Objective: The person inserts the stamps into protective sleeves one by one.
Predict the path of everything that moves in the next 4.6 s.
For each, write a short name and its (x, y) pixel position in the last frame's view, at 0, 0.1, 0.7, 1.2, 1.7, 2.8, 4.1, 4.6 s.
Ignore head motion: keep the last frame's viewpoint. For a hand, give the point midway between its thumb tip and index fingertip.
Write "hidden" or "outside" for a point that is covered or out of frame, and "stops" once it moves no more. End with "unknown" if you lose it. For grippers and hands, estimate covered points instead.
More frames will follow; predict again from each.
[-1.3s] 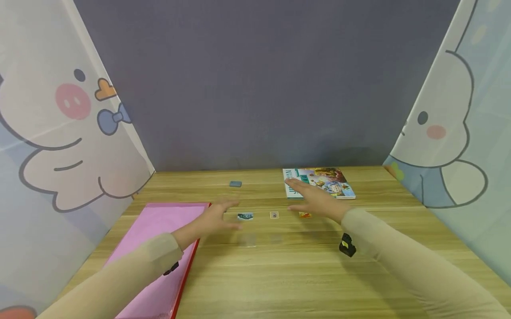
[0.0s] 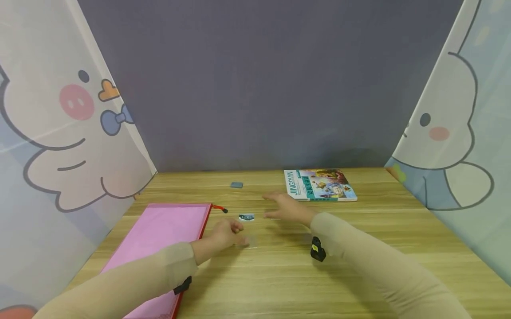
blue-green stamp: (247, 217) (247, 217) (247, 217) (245, 218) (245, 217) (245, 217) (247, 212) (252, 203)
right hand: (261, 208) (259, 209) (250, 212) (248, 218) (247, 219) (247, 221) (247, 216) (252, 203)

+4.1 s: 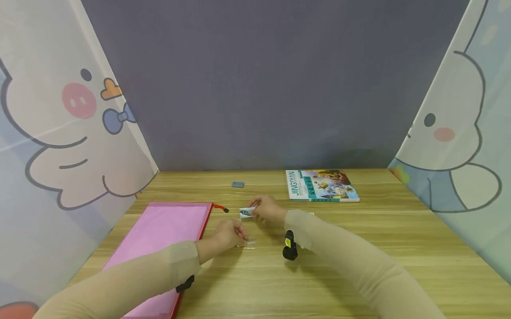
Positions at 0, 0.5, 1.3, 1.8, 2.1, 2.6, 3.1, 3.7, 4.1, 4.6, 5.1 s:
blue-green stamp: (248, 212) (253, 202) (266, 191) (276, 186) (280, 181) (285, 172) (287, 167) (285, 168) (284, 171) stops
wide clear plastic sleeve: (248, 245) (249, 242) (250, 227) (256, 212) (259, 203) (264, 189) (265, 178) (264, 172) stops
left hand: (244, 248) (244, 246) (250, 224) (252, 210) (254, 202) (261, 190) (263, 180) stops
right hand: (248, 215) (253, 203) (268, 190) (277, 185) (283, 180) (287, 172) (290, 166) (289, 169) (287, 172) stops

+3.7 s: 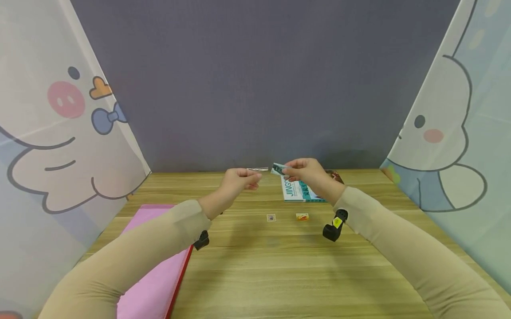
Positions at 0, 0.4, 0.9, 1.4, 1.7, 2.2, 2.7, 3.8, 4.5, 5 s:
blue-green stamp: (279, 169) (278, 172) (277, 174) (277, 174) (276, 175) (276, 177) stops
wide clear plastic sleeve: (259, 173) (259, 172) (259, 172) (260, 173) (261, 174) (261, 174) (263, 176) (267, 179) stops
right hand: (283, 170) (281, 173) (280, 176) (280, 175) (280, 176) (279, 178) (277, 178) (274, 178) (278, 176) (279, 176)

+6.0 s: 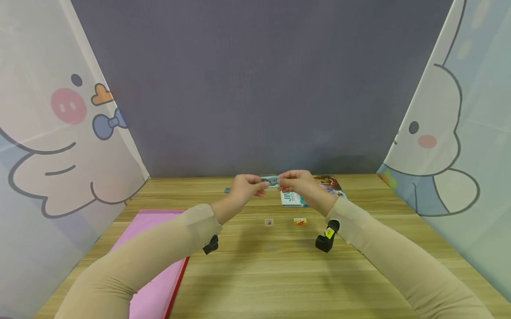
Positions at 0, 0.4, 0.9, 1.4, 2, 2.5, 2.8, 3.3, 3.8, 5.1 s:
blue-green stamp: (271, 181) (270, 181) (272, 181) (273, 180) (274, 181) (272, 182) (271, 182) (270, 182) (269, 183) (259, 186)
wide clear plastic sleeve: (269, 181) (269, 181) (270, 181) (271, 180) (272, 181) (271, 182) (271, 182) (270, 182) (269, 183) (259, 186)
left hand: (268, 185) (267, 184) (267, 184) (263, 183) (263, 185) (263, 184) (262, 185) (261, 185) (260, 186) (249, 183)
right hand: (277, 181) (276, 181) (278, 182) (280, 182) (280, 182) (279, 183) (278, 183) (277, 183) (278, 182) (265, 181)

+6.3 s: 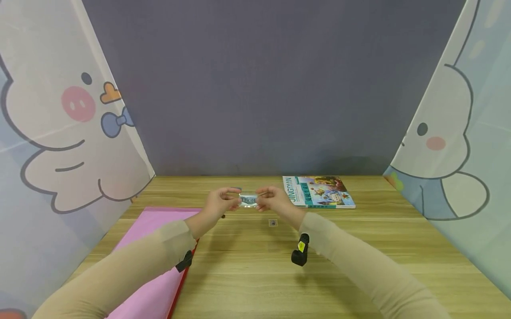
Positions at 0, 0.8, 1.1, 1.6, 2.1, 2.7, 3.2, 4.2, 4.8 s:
blue-green stamp: (248, 201) (243, 216) (242, 221) (243, 226) (242, 228) stops
wide clear plastic sleeve: (248, 201) (243, 216) (242, 221) (243, 226) (242, 228) stops
left hand: (239, 199) (234, 216) (232, 221) (233, 227) (232, 231) (231, 232) (232, 231) (247, 223) (267, 240)
right hand: (254, 199) (248, 217) (247, 222) (247, 227) (247, 229) (246, 231) (246, 229) (268, 217) (275, 222)

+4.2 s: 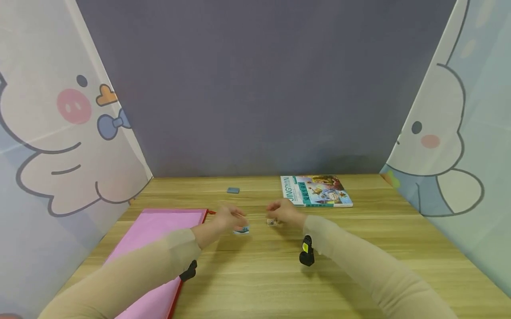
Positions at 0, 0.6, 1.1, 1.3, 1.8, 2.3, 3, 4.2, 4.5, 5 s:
small beige stamp: (271, 222) (271, 222) (271, 222) (271, 223) (272, 222) (272, 221) (275, 216) (281, 193) (281, 187) (278, 184)
small clear plastic sleeve: (273, 246) (273, 246) (273, 246) (273, 246) (274, 247) (272, 246) (273, 237) (268, 201) (267, 192) (268, 189)
left hand: (246, 223) (266, 240) (271, 247) (272, 248) (272, 251) (270, 252) (271, 243) (267, 202) (267, 196) (269, 193)
right hand: (266, 217) (274, 222) (273, 225) (272, 227) (274, 227) (274, 225) (276, 218) (283, 191) (283, 186) (281, 184)

